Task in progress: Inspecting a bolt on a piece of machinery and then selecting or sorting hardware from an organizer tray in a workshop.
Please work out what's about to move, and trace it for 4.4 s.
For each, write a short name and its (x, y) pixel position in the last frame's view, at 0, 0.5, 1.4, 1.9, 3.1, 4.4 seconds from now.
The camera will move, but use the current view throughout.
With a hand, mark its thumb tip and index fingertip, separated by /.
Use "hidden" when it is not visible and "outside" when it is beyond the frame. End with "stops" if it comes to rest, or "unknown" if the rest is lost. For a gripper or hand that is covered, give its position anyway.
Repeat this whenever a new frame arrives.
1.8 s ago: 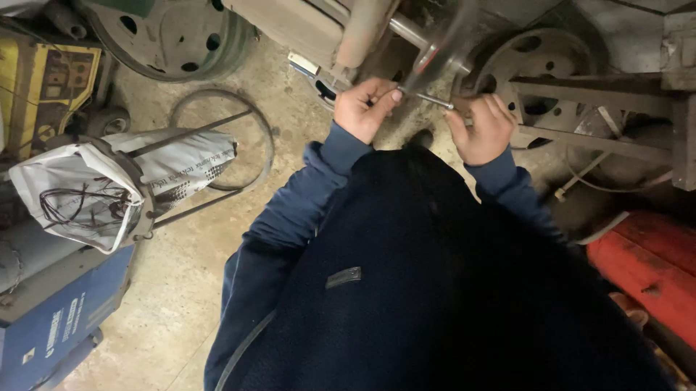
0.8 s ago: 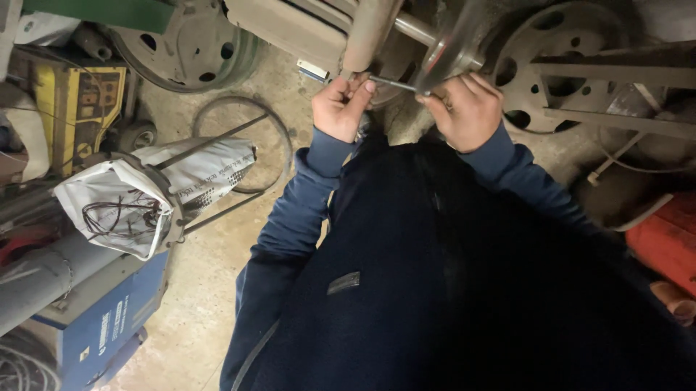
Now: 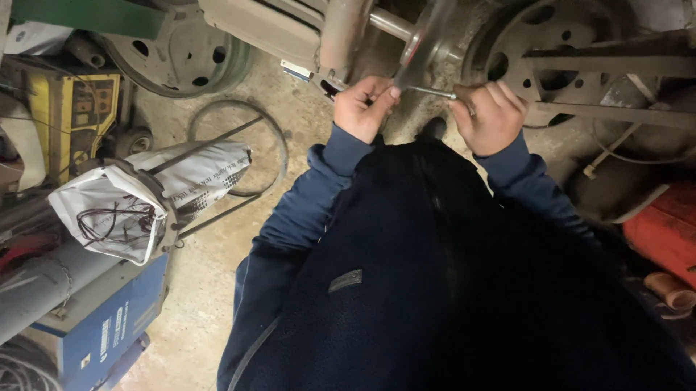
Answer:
long steel bolt: (427, 91) (423, 100) (418, 96) (427, 91) (379, 83) (426, 87)
left hand: (399, 90)/(397, 89) (392, 103)/(392, 96) (391, 99)/(390, 92) (399, 93)/(399, 90) (355, 89)/(355, 88) (393, 89)/(391, 85)
right hand: (447, 102)/(455, 91) (445, 103)/(449, 95) (441, 107)/(440, 98) (452, 100)/(446, 95) (410, 88)/(410, 98) (446, 92)/(448, 88)

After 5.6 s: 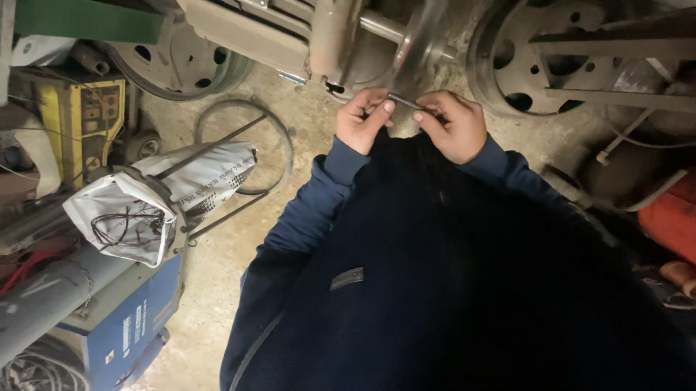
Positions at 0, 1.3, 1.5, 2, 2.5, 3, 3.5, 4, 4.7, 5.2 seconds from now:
long steel bolt: (411, 104) (419, 107) (405, 110) (407, 127) (413, 128) (414, 106) stops
left hand: (391, 105)/(389, 94) (415, 114)/(412, 106) (411, 108)/(418, 115) (409, 125)/(406, 127) (399, 106)/(408, 111) (398, 105)/(402, 94) (403, 101)/(405, 93) (402, 101)/(407, 94) (402, 99)/(410, 97) (402, 101)/(408, 104)
right hand: (413, 117)/(419, 102) (428, 100)/(434, 129) (417, 108)/(423, 136) (416, 123)/(408, 101) (410, 134)/(414, 123) (408, 117)/(413, 103) (410, 112)/(414, 106) (413, 107)/(413, 108) (425, 93)/(422, 127) (423, 94)/(422, 134)

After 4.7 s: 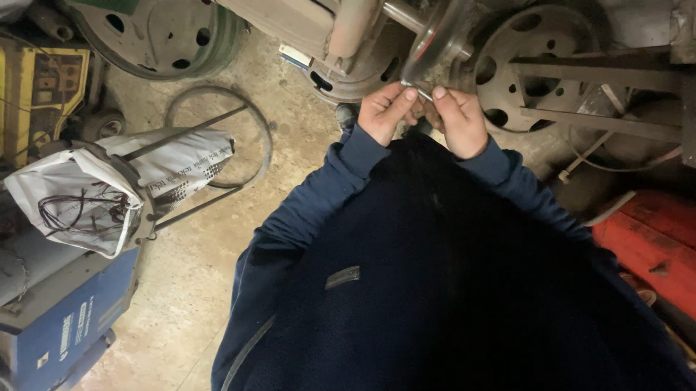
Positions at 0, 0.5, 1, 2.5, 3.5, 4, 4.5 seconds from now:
long steel bolt: (422, 93) (421, 96) (419, 99) (461, 133) hidden hidden hidden
left hand: (411, 92)/(418, 91) (412, 93)/(416, 97) (417, 95)/(411, 106) (445, 131)/(456, 127) (429, 146)/(422, 150) (415, 129)/(411, 135) (432, 131)/(427, 132)
right hand: (437, 87)/(429, 121) (435, 88)/(429, 128) (416, 106)/(420, 135) (470, 140)/(473, 139) unknown

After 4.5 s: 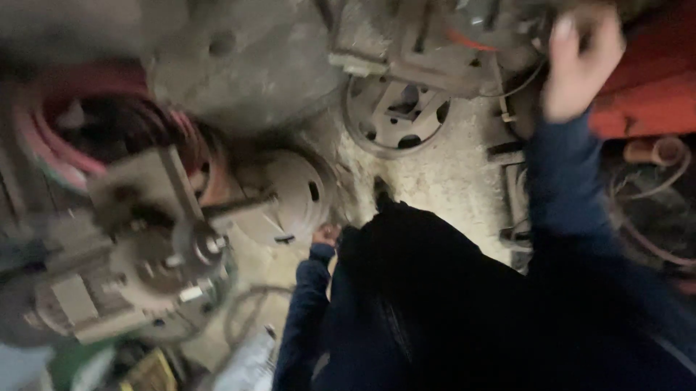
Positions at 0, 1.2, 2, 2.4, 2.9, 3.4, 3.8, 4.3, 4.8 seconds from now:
small dark bolt: hidden (248, 286) (320, 229) (246, 273) (217, 274) (217, 272) (221, 269) stops
left hand: (330, 222)/(327, 226) (240, 301)/(227, 293) (313, 240)/(305, 226) (248, 279)/(243, 275) (212, 282)/(206, 280) (209, 281)/(204, 281) (209, 278)/(207, 279) stops

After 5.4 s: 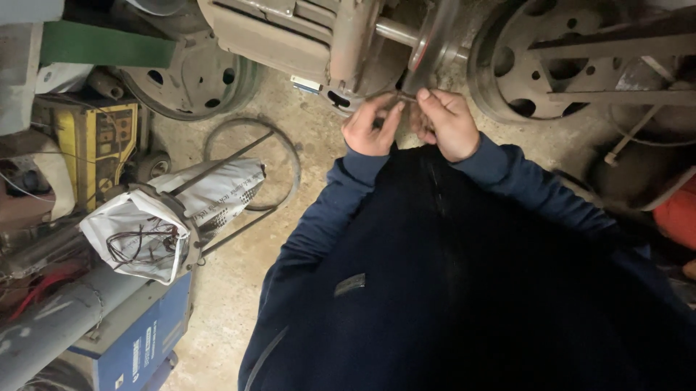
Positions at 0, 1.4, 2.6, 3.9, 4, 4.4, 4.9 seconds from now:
small dark bolt: (409, 98) (409, 97) (411, 95) (407, 124) (408, 129) (427, 149) (616, 171)
left hand: (405, 103)/(397, 97) (402, 99)/(396, 95) (401, 100)/(397, 96) (400, 126)/(393, 121) (399, 138)/(391, 128) (418, 158)/(412, 150) (592, 173)/(586, 164)
right hand: (422, 91)/(419, 117) (418, 91)/(419, 112) (426, 84)/(434, 110) (420, 118)/(430, 144) (420, 126)/(428, 151) (443, 155)/(437, 151) (665, 176)/(663, 168)

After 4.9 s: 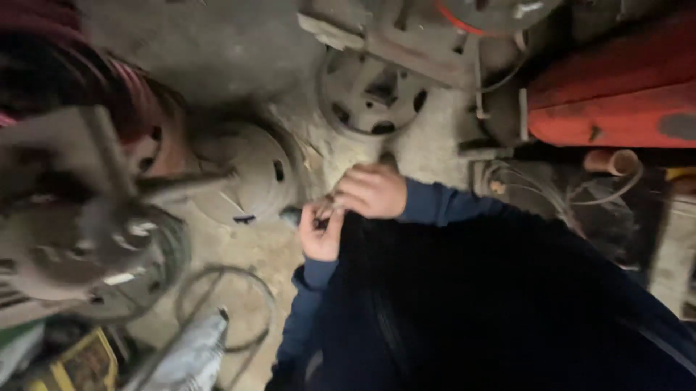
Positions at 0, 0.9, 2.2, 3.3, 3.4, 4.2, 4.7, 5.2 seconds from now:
small dark bolt: (329, 206) outside hidden hidden hidden hidden hidden hidden
short shiny hex bolt: hidden (528, 16) (320, 215) (167, 270) (159, 272) (139, 268) (139, 265) (145, 265)
left hand: (339, 207)/(329, 204) (449, 188)/(445, 177) (313, 212)/(313, 201) (197, 257)/(195, 252) (188, 257)/(188, 250) (165, 254)/(169, 248) (165, 251)/(170, 250) (171, 252)/(175, 246)
right hand: (329, 205)/(336, 194) outside (318, 224)/(314, 210) (177, 276)/(175, 263) (167, 278)/(167, 264) (148, 271)/(148, 262) (148, 264)/(162, 260) (151, 258)/(168, 264)

